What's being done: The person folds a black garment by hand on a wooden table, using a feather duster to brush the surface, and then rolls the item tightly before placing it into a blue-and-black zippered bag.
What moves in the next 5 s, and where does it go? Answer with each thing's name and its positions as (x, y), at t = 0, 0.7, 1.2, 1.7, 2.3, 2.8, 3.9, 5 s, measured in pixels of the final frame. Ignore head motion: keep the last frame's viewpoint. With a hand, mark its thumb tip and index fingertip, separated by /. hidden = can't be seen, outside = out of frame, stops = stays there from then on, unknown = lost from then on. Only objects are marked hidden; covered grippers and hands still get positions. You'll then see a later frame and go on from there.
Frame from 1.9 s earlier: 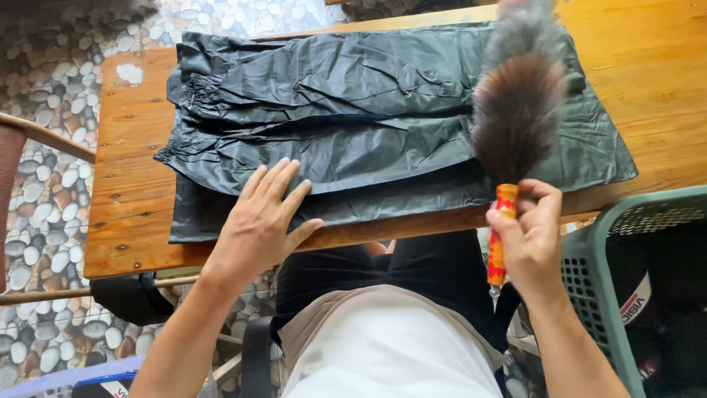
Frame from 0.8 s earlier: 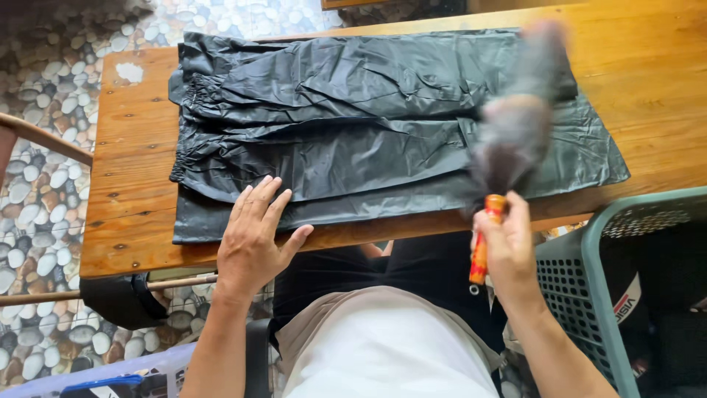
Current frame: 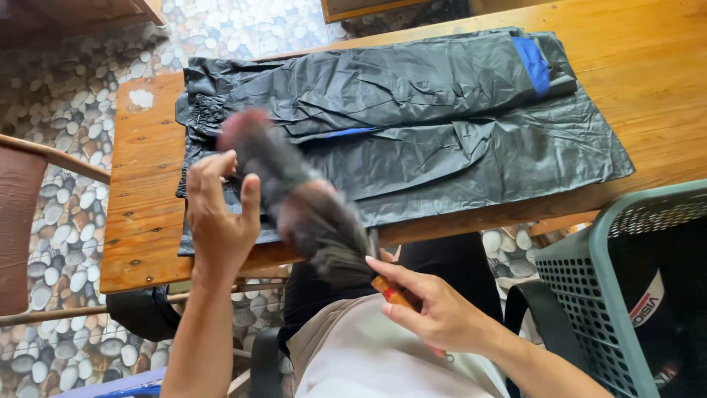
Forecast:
feather duster with orange handle: (326, 232) (563, 120) (550, 151) (551, 152) (527, 139) (414, 164) (367, 185) (587, 124)
left hand: (253, 178)/(235, 158) (323, 75)/(314, 57) unknown
right hand: (388, 302)/(373, 253) (534, 171)/(551, 148) (533, 173)/(552, 148) (537, 171)/(557, 148) (507, 190)/(532, 157) (416, 250)/(422, 202) (423, 267)/(409, 221) (540, 170)/(562, 149)

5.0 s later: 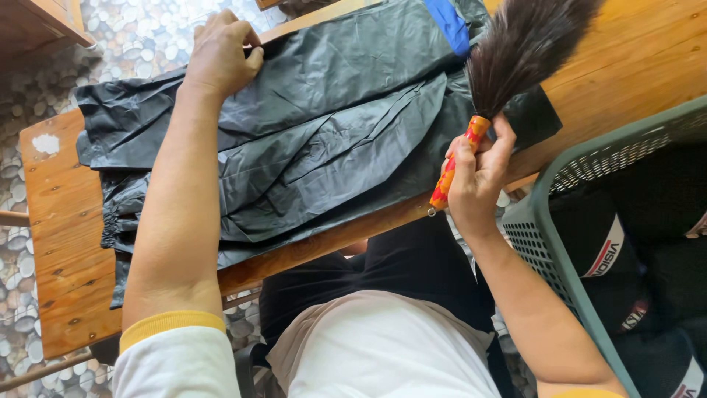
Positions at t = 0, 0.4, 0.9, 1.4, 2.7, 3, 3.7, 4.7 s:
black rain garment: (320, 133) (313, 114) (286, 135) (277, 145) (275, 147) (275, 147) (295, 141) (304, 143)
feather duster with orange handle: (503, 83) (505, 79) (543, 79) (408, 99) (253, 223) (313, 151) (422, 95) (330, 135)
left hand: (259, 52)/(256, 50) (235, 38)/(227, 35) (282, 189)/(285, 186) (283, 234)/(236, 193) (270, 240)/(254, 220) (281, 238)/(245, 205) (236, 180)/(237, 173) (237, 139)/(216, 116)
right hand: (464, 142)/(484, 114) (467, 140)/(487, 111) (498, 143)/(526, 119) (410, 184)/(424, 147) (326, 281)/(310, 246) (331, 237)/(327, 200) (436, 171)/(438, 127) (380, 199)/(377, 161)

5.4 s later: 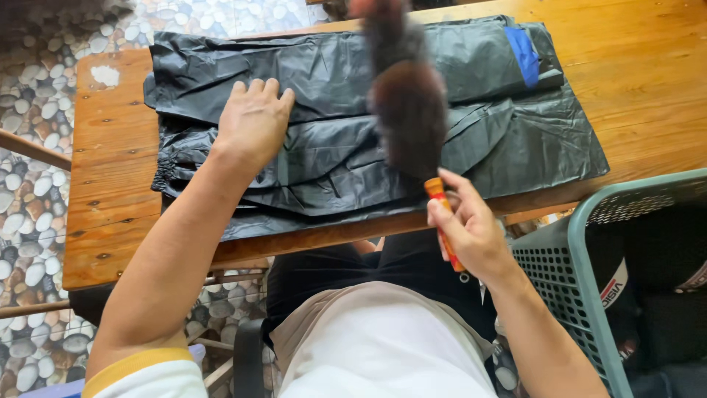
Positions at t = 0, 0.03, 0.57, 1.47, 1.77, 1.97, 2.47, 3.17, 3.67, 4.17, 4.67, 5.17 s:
feather duster with orange handle: (412, 130) (428, 128) (436, 133) (516, 170) (352, 183) (309, 222) (643, 159) (447, 131) (573, 91) (544, 89) (401, 141) (314, 170)
left hand: (278, 128)/(285, 98) (278, 129)/(286, 96) (312, 116)/(311, 74) unknown
right hand: (437, 208)/(436, 173) (443, 202)/(444, 168) (448, 196)/(449, 167) (501, 234)/(514, 196) (399, 264)/(391, 217) (359, 297)/(340, 251) (616, 233)/(646, 200) (449, 189)/(460, 153) (554, 144)/(574, 117) (518, 167)/(545, 126) (431, 213)/(429, 171) (373, 241)/(360, 200)

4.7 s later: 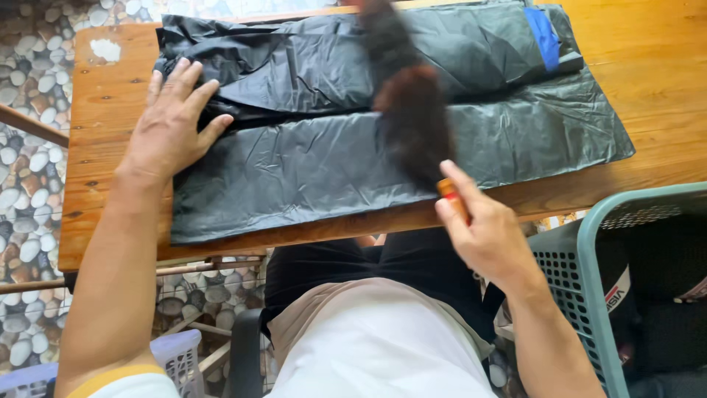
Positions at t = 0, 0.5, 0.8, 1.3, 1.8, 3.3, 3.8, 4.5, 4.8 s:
black rain garment: (370, 116) (373, 117) (373, 117) (383, 114) (373, 73) (348, 73) (340, 76) (359, 83) (361, 81)
feather duster with orange handle: (418, 130) (326, 156) (607, 118) (651, 108) (677, 141) (428, 68) (654, 31) (654, 37) (654, 37)
left hand: (229, 120)/(215, 82) (213, 130)/(194, 86) (221, 133)/(195, 81) (334, 188)/(321, 209) (296, 63)/(270, 70) (228, 29)/(211, 29) (188, 45)/(161, 32) (179, 54)/(162, 71) (170, 37)/(127, 30)
right hand: (444, 206)/(444, 163) (383, 233)/(372, 190) (568, 163)/(591, 143) (604, 159)/(628, 142) (630, 178)/(670, 164) (452, 132)/(452, 100) (643, 90)/(662, 83) (546, 27)/(567, 39) (544, 3)/outside

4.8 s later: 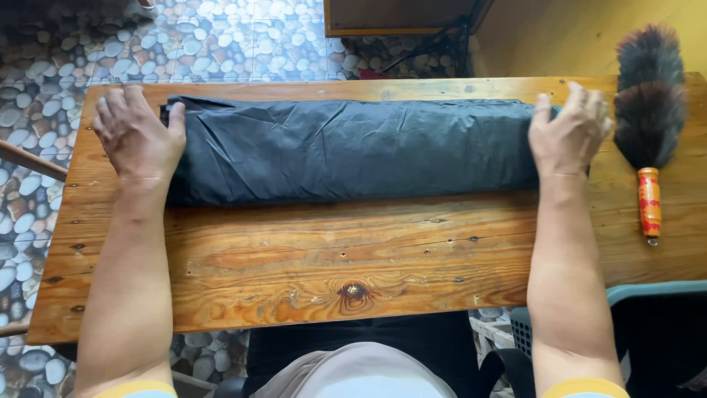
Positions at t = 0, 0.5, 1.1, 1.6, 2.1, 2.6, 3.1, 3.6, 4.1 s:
black rain garment: (365, 150) (375, 146) (376, 147) (385, 154) (376, 164) (373, 160) (370, 159) (364, 156) (379, 165)
left hand: (180, 102)/(138, 95) (330, 146)/(310, 111) (255, 130)/(228, 100) (232, 125)/(207, 111) (295, 141)/(271, 106) (353, 162)/(340, 128) (260, 162)/(239, 131) (236, 164)/(217, 132) (239, 164)/(221, 131)
right hand: (544, 96)/(571, 87) (377, 141)/(384, 110) (496, 98)/(506, 88) (504, 105)/(523, 110) (447, 124)/(467, 105) (481, 138)/(495, 116) (503, 134)/(514, 114) (529, 131)/(539, 116) (286, 216)/(281, 169)

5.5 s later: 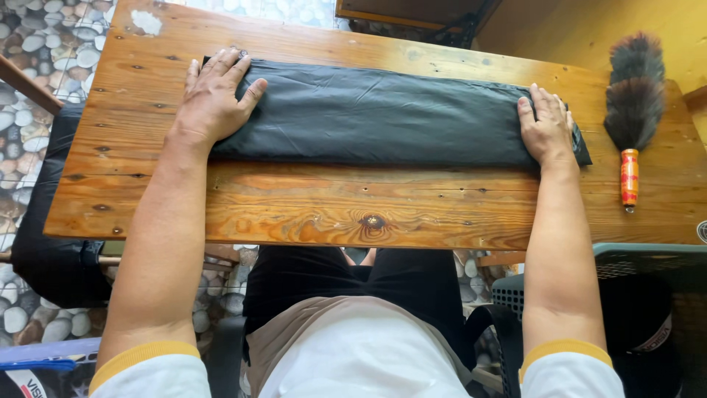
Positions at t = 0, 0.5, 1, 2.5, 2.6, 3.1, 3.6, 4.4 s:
black rain garment: (387, 117) (385, 120) (383, 118) (397, 122) (392, 125) (384, 135) (390, 146) (380, 142)
left hand: (263, 83)/(249, 59) (230, 75)/(227, 52) (206, 49)/(189, 62) (352, 103)/(334, 70) (345, 108)/(330, 77) (423, 96)/(410, 75) (451, 106)/(431, 99) (467, 110)/(450, 100)
right hand: (522, 100)/(532, 86) (532, 104)/(532, 94) (543, 86)/(546, 75) (352, 112)/(349, 92) (390, 104)/(392, 83) (467, 94)/(472, 86) (486, 110)/(497, 108) (472, 99)/(475, 101)

